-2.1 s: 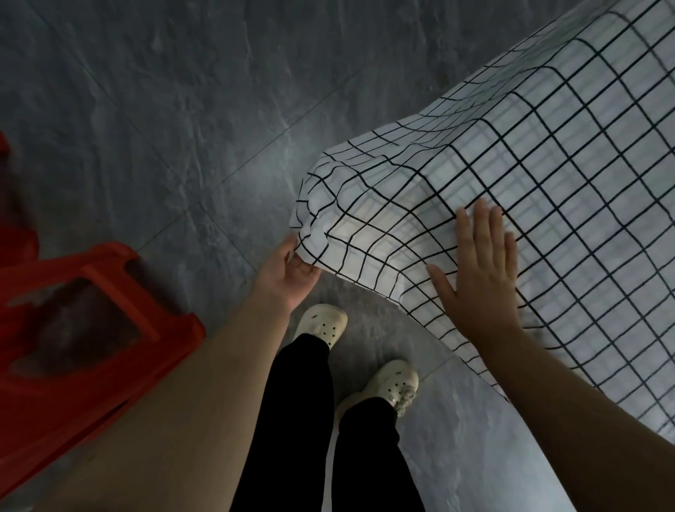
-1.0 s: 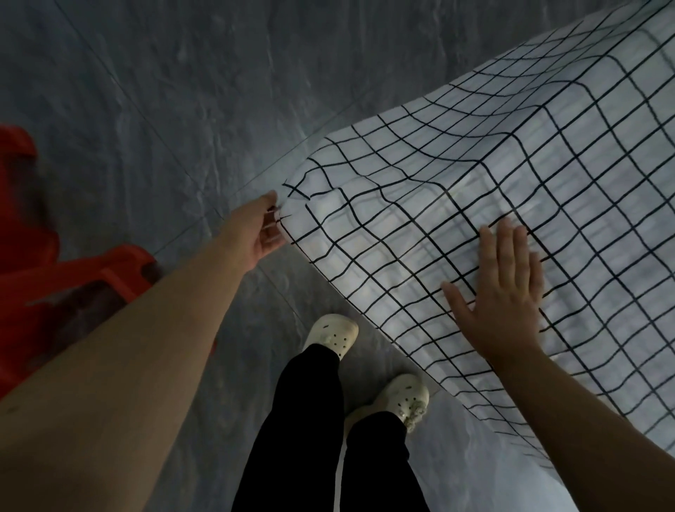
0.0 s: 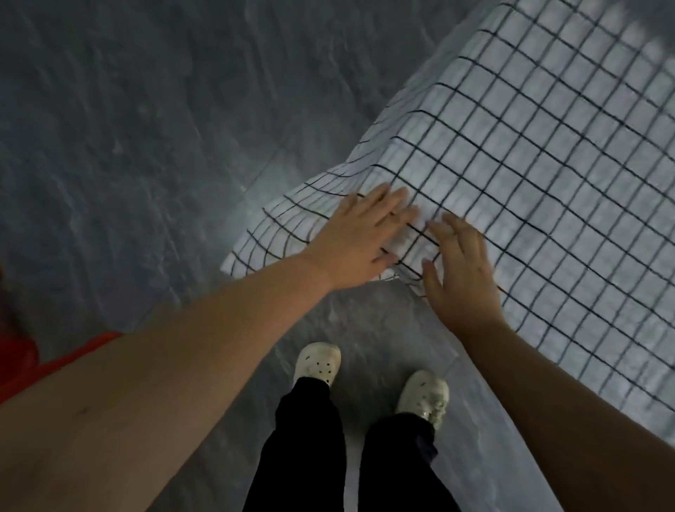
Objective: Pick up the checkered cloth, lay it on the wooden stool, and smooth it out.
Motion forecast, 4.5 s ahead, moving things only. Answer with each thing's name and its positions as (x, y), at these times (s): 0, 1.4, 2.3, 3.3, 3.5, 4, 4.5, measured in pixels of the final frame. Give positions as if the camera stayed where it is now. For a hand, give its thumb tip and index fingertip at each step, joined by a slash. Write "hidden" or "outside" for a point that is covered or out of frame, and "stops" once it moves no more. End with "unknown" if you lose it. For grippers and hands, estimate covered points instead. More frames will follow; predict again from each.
white checkered cloth: (527, 201) (527, 201) (527, 201) (520, 205) (528, 207) (556, 208) (517, 216)
left hand: (397, 256)/(412, 203) (625, 380)/(646, 339) outside outside outside outside outside
right hand: (424, 257)/(432, 218) outside outside outside outside outside outside

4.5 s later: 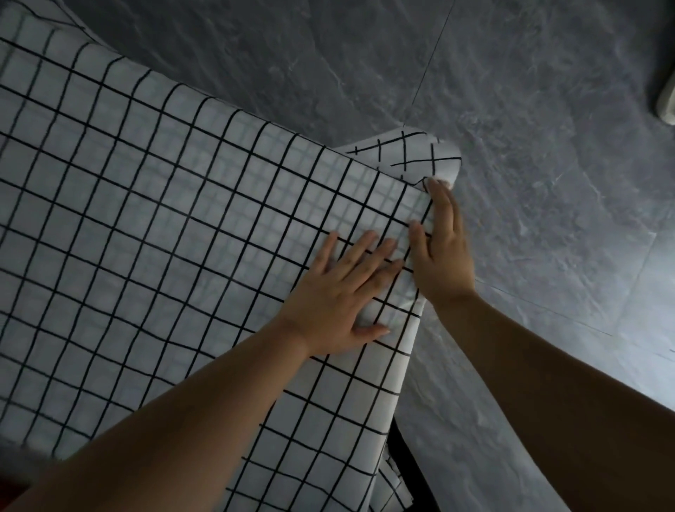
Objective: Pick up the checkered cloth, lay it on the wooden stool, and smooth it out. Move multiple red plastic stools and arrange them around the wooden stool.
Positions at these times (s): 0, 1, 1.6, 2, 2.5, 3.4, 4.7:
white checkered cloth: (200, 285) (200, 285) (185, 280) (174, 289) stops
left hand: (386, 322)/(394, 255) (80, 215)/(24, 173) (93, 222)/(41, 179) (74, 230)/(35, 181) (127, 309)/(103, 254) outside unknown
right hand: (413, 217)/(430, 182) (93, 115)/(78, 64) outside/(13, 39) (99, 222)/(93, 181) (201, 353)/(206, 307) outside/(364, 498) unknown

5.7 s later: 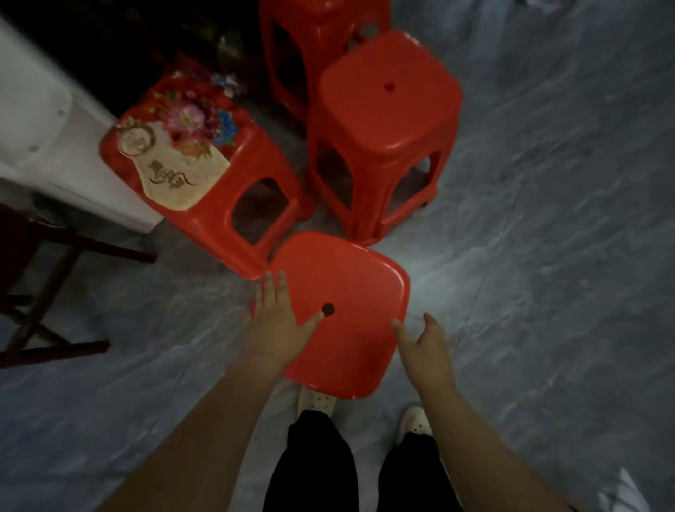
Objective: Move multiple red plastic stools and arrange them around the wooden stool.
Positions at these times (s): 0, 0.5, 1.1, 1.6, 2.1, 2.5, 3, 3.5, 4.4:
plain red plastic stool: (330, 312) (331, 310) (500, 323) outside outside outside (666, 418) stops
plain red plastic stool: (385, 121) (385, 121) (385, 121) (385, 121) (385, 121) (385, 121) (385, 121) (385, 121) (493, 132)
left hand: (322, 308)/(276, 267) (309, 303)/(274, 270) (513, 313)/(488, 270) outside outside outside outside (366, 95)/(337, 80) (436, 171)/(413, 133)
right hand: (394, 321)/(418, 315) (365, 309)/(402, 302) (587, 327)/(604, 328) outside outside outside outside (431, 96)/(458, 89) (510, 188)/(522, 195)

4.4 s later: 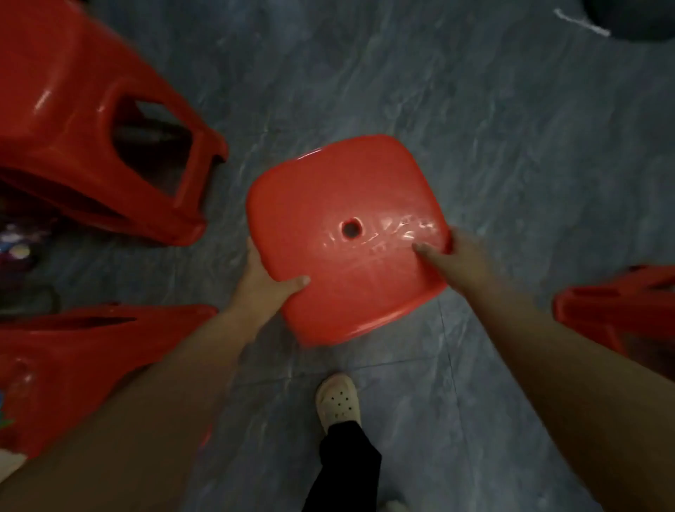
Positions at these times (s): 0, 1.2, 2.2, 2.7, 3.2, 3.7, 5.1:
plain red plastic stool: (350, 234) outside outside stops
red stool with floral seat: (74, 369) (74, 369) (74, 369) (74, 369) outside outside hidden
left hand: (315, 279)/(260, 234) outside (311, 386)/(302, 328) outside outside unknown
right hand: (412, 244)/(427, 234) outside (409, 493)/(446, 464) (34, 300)/(80, 269) outside/(62, 380) unknown

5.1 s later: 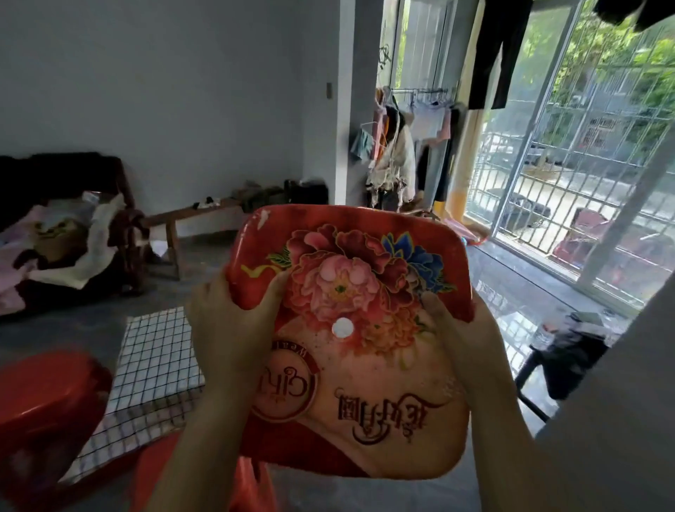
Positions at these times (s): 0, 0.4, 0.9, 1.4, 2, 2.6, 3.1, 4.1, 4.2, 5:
red stool with floral seat: (346, 338) (383, 281) (368, 246) (328, 267) (322, 291) (324, 278) (324, 278) hidden hidden hidden
left hand: (287, 273)/(243, 266) (349, 244)/(327, 251) (346, 234)/(329, 236) (318, 263)/(297, 263) (313, 292)/(290, 290) (302, 263)/(288, 264) (224, 256)/(179, 263) unknown
right hand: (426, 293)/(433, 280) (414, 241)/(420, 247) (384, 225)/(387, 230) (340, 256)/(344, 261) (334, 282)/(344, 279) (332, 269)/(335, 265) (243, 247)/(227, 240) unknown

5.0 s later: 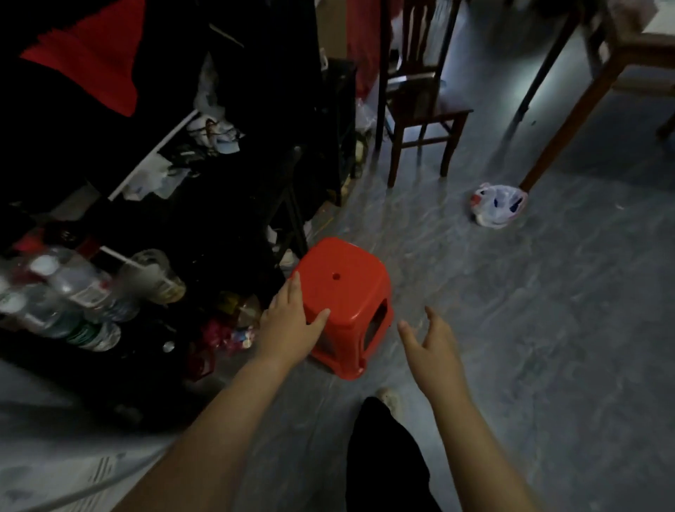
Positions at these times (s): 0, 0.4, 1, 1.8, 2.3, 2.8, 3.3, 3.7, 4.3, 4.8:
plain red plastic stool: (342, 296) (342, 296) (340, 301) (539, 232) outside outside outside outside hidden hidden
left hand: (328, 305)/(292, 267) (328, 261)/(303, 242) (321, 276)/(300, 256) (515, 155)/(495, 113) outside outside outside unknown
right hand: (399, 319)/(425, 302) (361, 264)/(378, 269) (353, 276)/(382, 279) (625, 179)/outside unknown

